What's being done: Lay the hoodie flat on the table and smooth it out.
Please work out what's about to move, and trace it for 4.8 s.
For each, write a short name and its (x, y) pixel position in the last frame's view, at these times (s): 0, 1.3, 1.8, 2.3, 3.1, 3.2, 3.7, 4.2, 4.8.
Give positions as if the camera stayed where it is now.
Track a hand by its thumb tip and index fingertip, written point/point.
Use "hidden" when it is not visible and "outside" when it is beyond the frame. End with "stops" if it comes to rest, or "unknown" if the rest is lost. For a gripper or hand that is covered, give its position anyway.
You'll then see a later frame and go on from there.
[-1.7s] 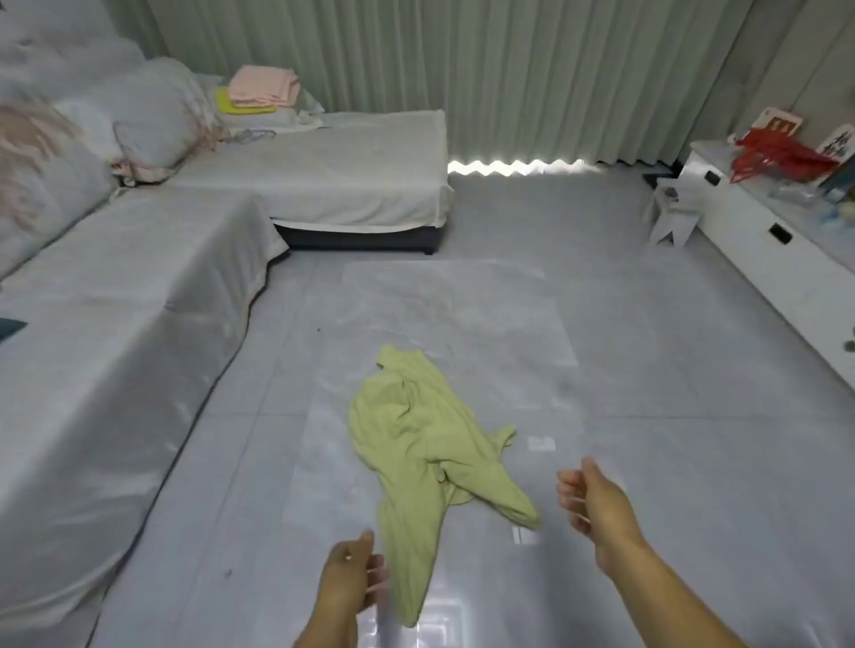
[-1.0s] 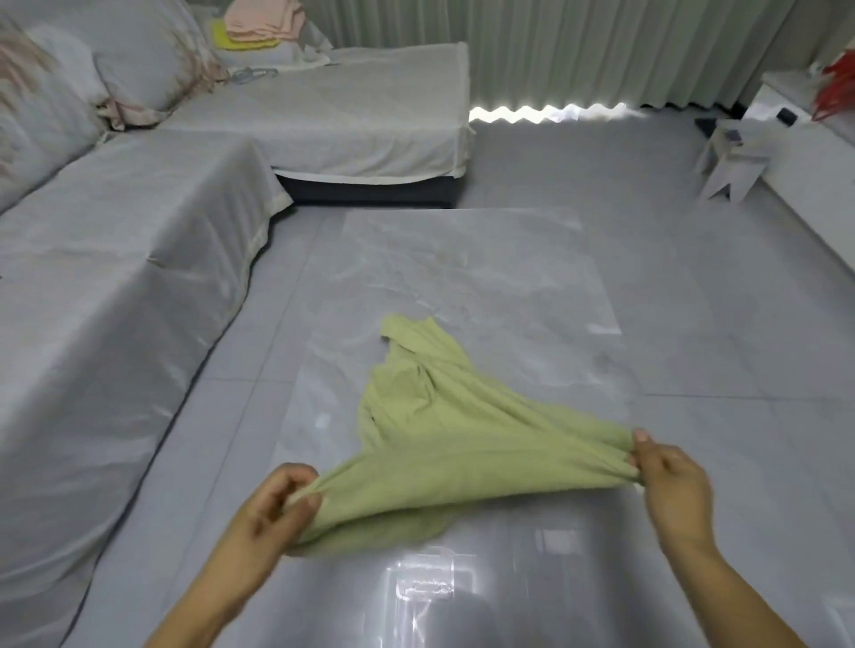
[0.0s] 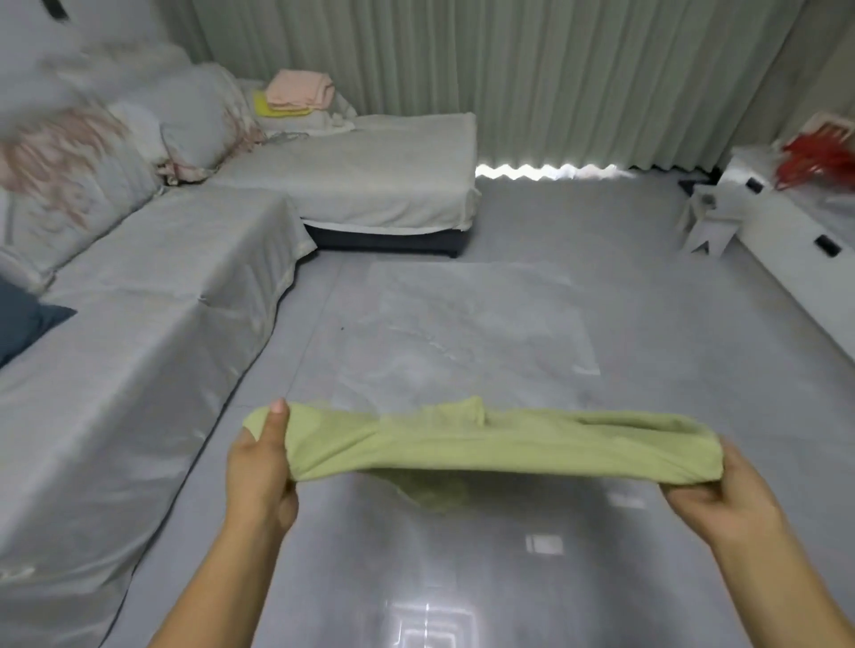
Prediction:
light green hoodie: (478, 441) (477, 353) (466, 460) (470, 485) (471, 484) (469, 483) (474, 479) (474, 486) (477, 494)
left hand: (282, 407)/(296, 408) (292, 360)/(291, 357) (340, 528)/(331, 561) (381, 527)/(343, 522) (432, 489)/(414, 479) (432, 490)/(415, 479) (429, 489)/(409, 479) stops
right hand: (706, 429)/(671, 413) (695, 384)/(677, 394) (605, 530)/(614, 571) (610, 512)/(627, 521) (726, 490)/(733, 520) (712, 497)/(727, 534) (582, 546)/(586, 554) (601, 596)/(604, 606) (607, 568)/(605, 576)

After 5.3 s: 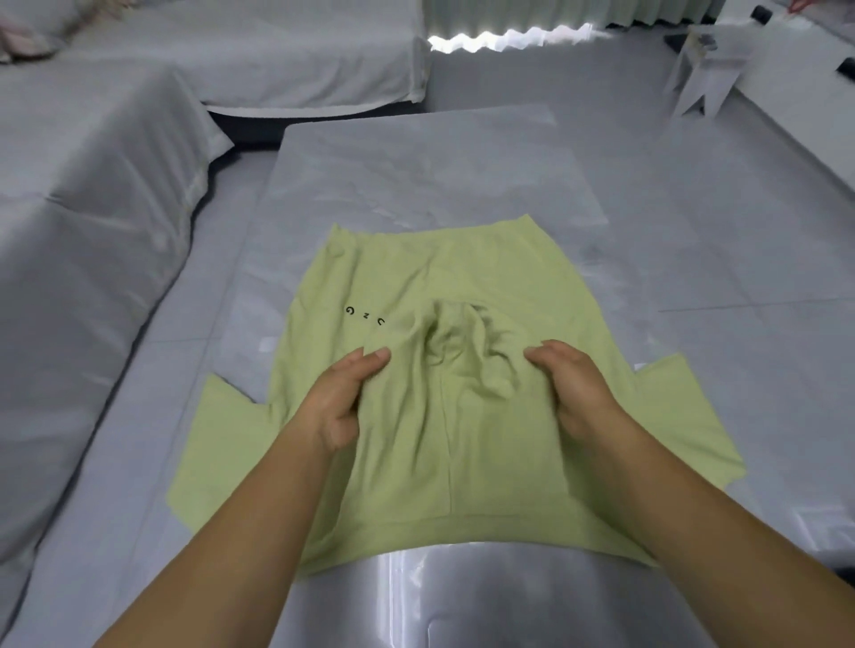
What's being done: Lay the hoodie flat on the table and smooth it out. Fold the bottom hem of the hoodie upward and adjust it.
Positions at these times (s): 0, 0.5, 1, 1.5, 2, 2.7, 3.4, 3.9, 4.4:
light green hoodie: (448, 398) (461, 461) (456, 496) (458, 557) (456, 510) (456, 613) outside outside (467, 580)
left hand: (393, 355)/(380, 345) outside outside outside outside outside outside outside outside
right hand: (520, 349)/(523, 357) outside outside outside outside outside outside outside outside

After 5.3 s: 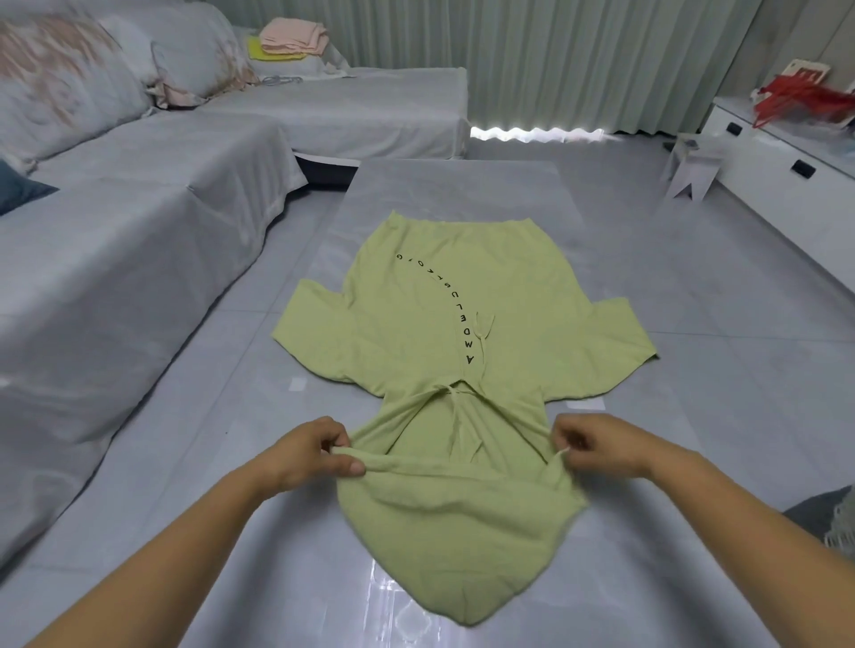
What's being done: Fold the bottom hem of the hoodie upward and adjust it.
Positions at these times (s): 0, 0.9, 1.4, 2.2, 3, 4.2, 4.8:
left hand: (368, 474)/(341, 459) (370, 464)/(362, 462) (369, 450)/(352, 424) (474, 573)/(451, 511) (478, 553)/(464, 509) (413, 469)/(408, 453) (384, 467)/(383, 470)
right hand: (566, 458)/(566, 453) (559, 464)/(569, 464) (536, 466)/(541, 449) (493, 511)/(505, 482) (493, 501)/(503, 470) (430, 504)/(431, 477) (436, 536)/(423, 498)

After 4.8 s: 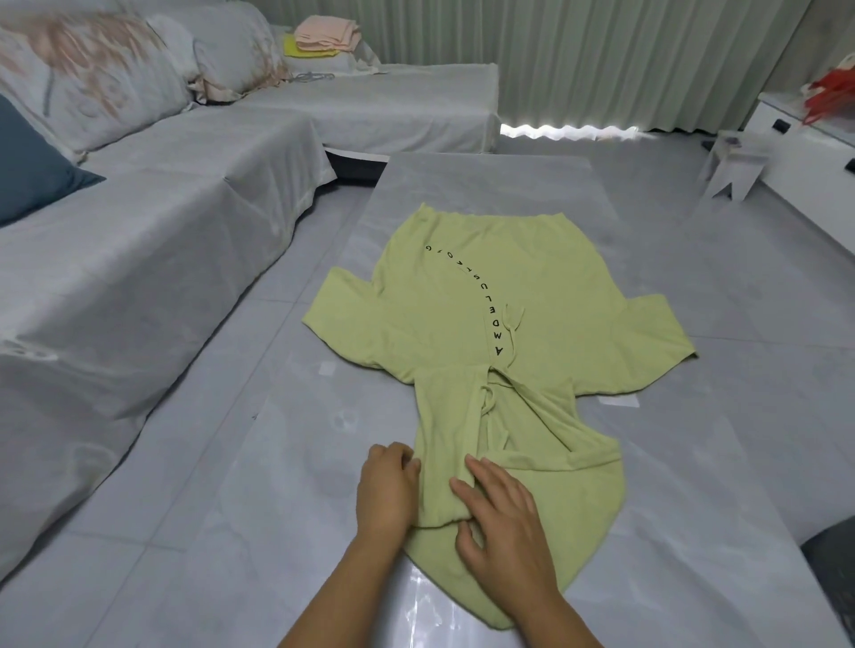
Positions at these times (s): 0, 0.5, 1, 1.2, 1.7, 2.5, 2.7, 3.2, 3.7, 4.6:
left hand: (412, 451)/(411, 455) (387, 472)/(385, 488) (453, 449)/(456, 413) (458, 465)/(445, 415) (425, 401)/(405, 391) (477, 451)/(450, 404) (483, 449)/(460, 401) (559, 510)/(545, 484) (526, 474)/(544, 442) (541, 479)/(540, 465)
right hand: (463, 522)/(450, 484) (454, 521)/(448, 494) (461, 518)/(448, 494) (465, 516)/(447, 495) (459, 516)/(450, 492) (464, 518)/(448, 501) (489, 488)/(469, 473) (585, 444)/(589, 436) (529, 503)/(532, 473) (595, 540)/(594, 544)

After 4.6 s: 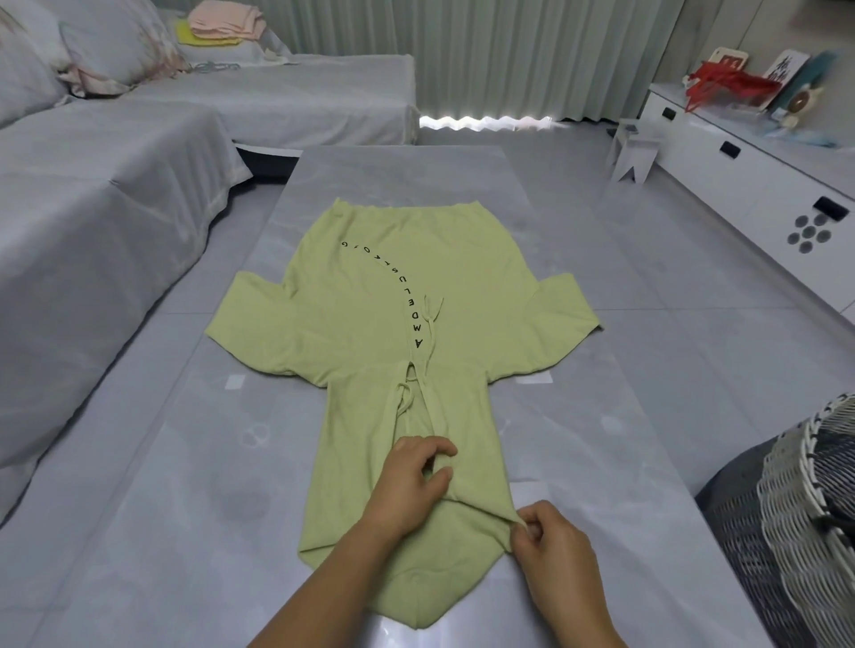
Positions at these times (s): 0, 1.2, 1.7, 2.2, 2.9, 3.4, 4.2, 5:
left hand: (458, 468)/(459, 453) (405, 509)/(398, 484) (472, 484)/(463, 478) (447, 488)/(432, 506) (437, 491)/(440, 480) (397, 474)/(379, 451) (389, 422)/(362, 397) (354, 442)/(310, 443)
right hand: (513, 518)/(512, 523) (456, 504)/(454, 464) (502, 463)/(483, 452) (509, 519)/(505, 508) (442, 466)/(444, 429) (424, 467)/(437, 447) (420, 409)/(438, 387) (432, 397)/(450, 391)

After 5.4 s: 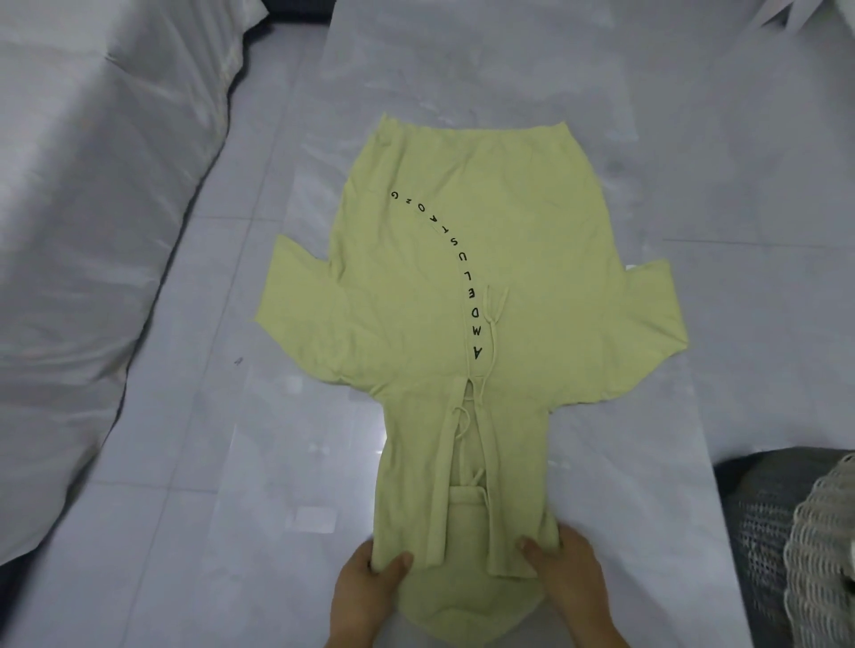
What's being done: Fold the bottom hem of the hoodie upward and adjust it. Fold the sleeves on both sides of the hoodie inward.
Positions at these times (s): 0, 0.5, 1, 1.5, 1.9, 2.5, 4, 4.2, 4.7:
light green hoodie: (474, 313) (473, 312) (477, 307) (473, 298) (472, 291) (470, 289) (468, 278) (468, 278) (467, 286)
left hand: (415, 555)/(397, 543) (400, 562)/(408, 538) (358, 333)/(397, 360) (389, 259)/(414, 277) (405, 308)/(417, 295) (414, 263)/(411, 269) (460, 275)/(451, 256) (459, 283)/(440, 268) (528, 301)/(522, 279)
right hand: (510, 540)/(530, 536) (542, 545)/(522, 529) (579, 367)/(545, 366) (540, 288)/(528, 287) (533, 326)/(515, 303) (518, 276)/(508, 282) (487, 265)/(487, 257) (502, 260)/(500, 246) (546, 371)/(548, 397)

